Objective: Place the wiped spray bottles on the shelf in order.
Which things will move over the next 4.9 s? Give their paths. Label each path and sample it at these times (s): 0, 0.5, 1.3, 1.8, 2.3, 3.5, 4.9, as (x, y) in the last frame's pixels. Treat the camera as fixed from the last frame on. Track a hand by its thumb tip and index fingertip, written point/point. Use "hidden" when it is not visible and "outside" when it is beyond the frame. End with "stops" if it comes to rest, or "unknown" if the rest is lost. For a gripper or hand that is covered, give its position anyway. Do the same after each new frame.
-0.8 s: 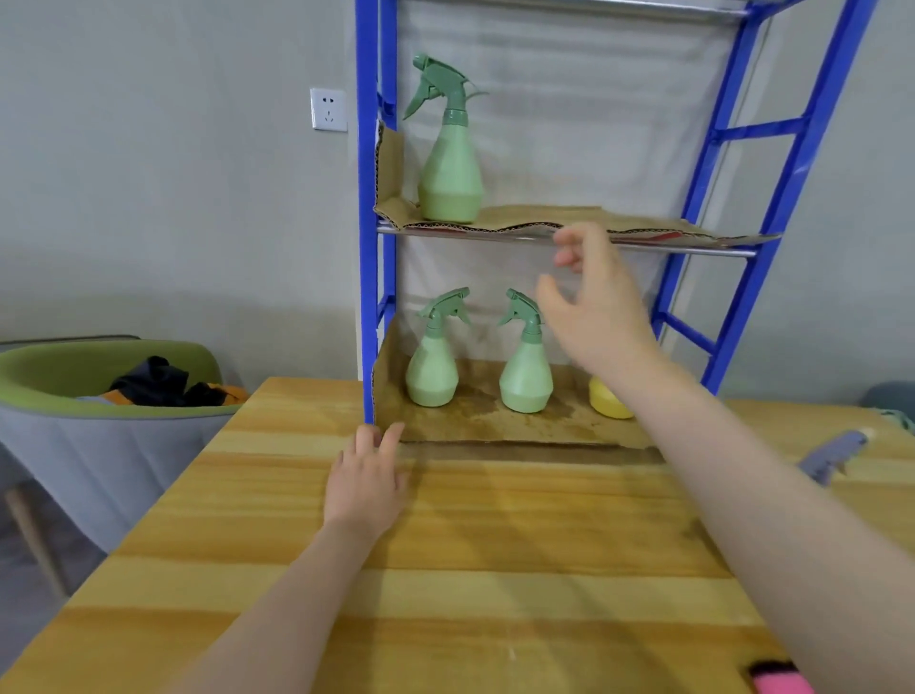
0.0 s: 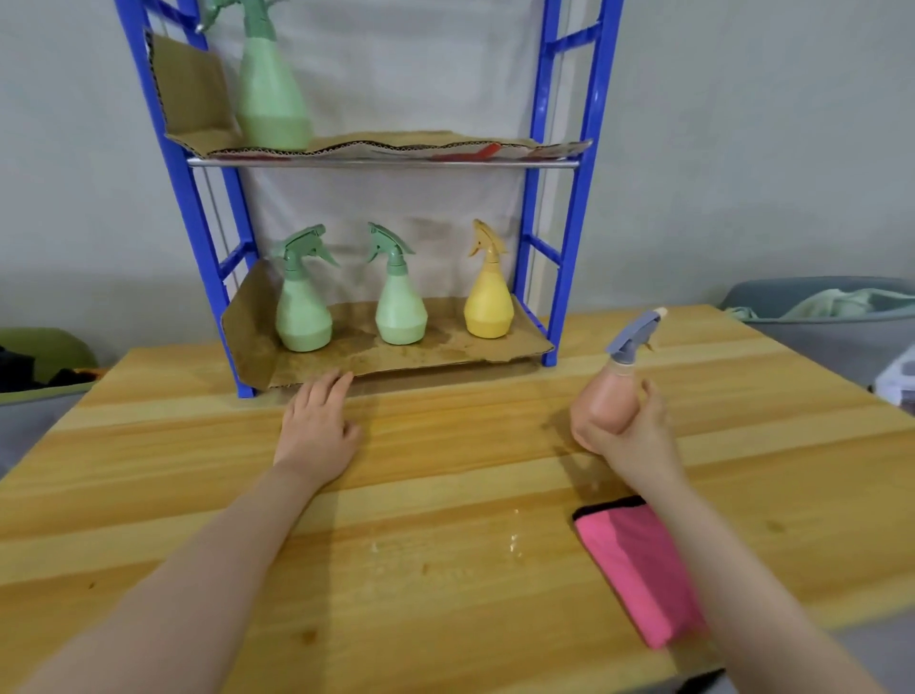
pink spray bottle with gray nozzle: (610, 391) (600, 365) (471, 32) (464, 87) (470, 90) (477, 88) (483, 88)
large green spray bottle: (269, 80) (269, 80) (269, 80) (269, 80) (269, 80) (269, 80) (287, 75)
left hand: (352, 420)/(345, 370) (348, 424)/(346, 371) (349, 415)/(345, 361) (347, 412)/(345, 356) (345, 408)/(344, 356) (344, 413)/(344, 361) (281, 414)/(271, 362)
right hand: (576, 426)/(644, 384) (561, 404)/(609, 363) (436, 71)/(492, 43) (437, 128)/(485, 98) (444, 127)/(500, 96) (457, 118)/(510, 91) (239, 100)/(316, 79)

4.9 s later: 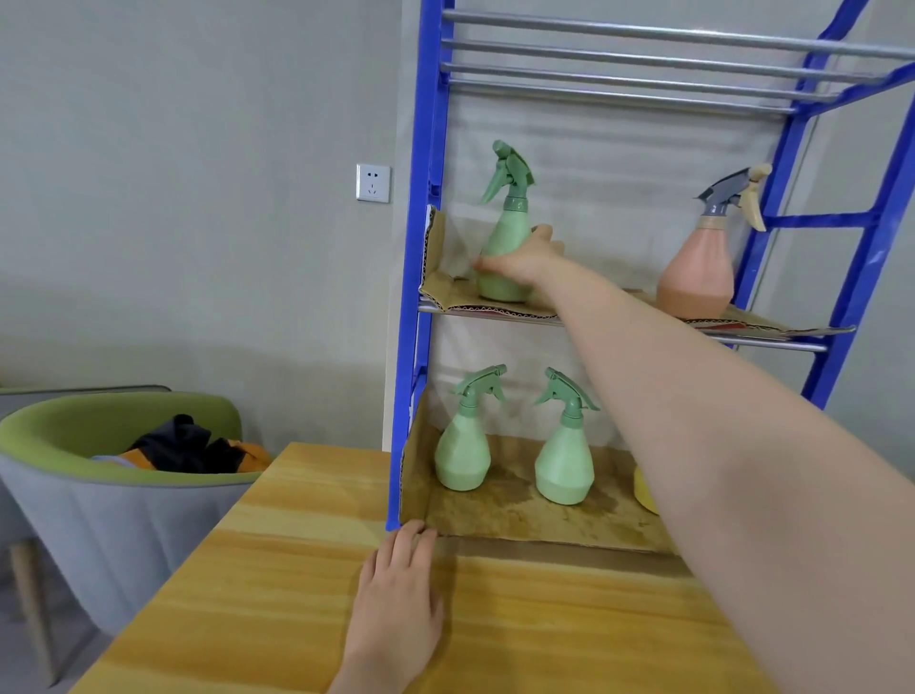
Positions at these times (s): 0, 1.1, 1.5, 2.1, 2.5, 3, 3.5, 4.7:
left hand: (438, 576)/(437, 510) (428, 584)/(431, 523) (428, 582)/(434, 520) (428, 580)/(434, 520) (425, 582)/(433, 523) stops
right hand: (468, 257)/(531, 239) (469, 445)/(494, 402) (448, 449)/(475, 424) (440, 460)/(472, 437) (433, 452)/(498, 431) (531, 449)/(594, 436) (534, 456)/(576, 424) (649, 461)/(670, 437)

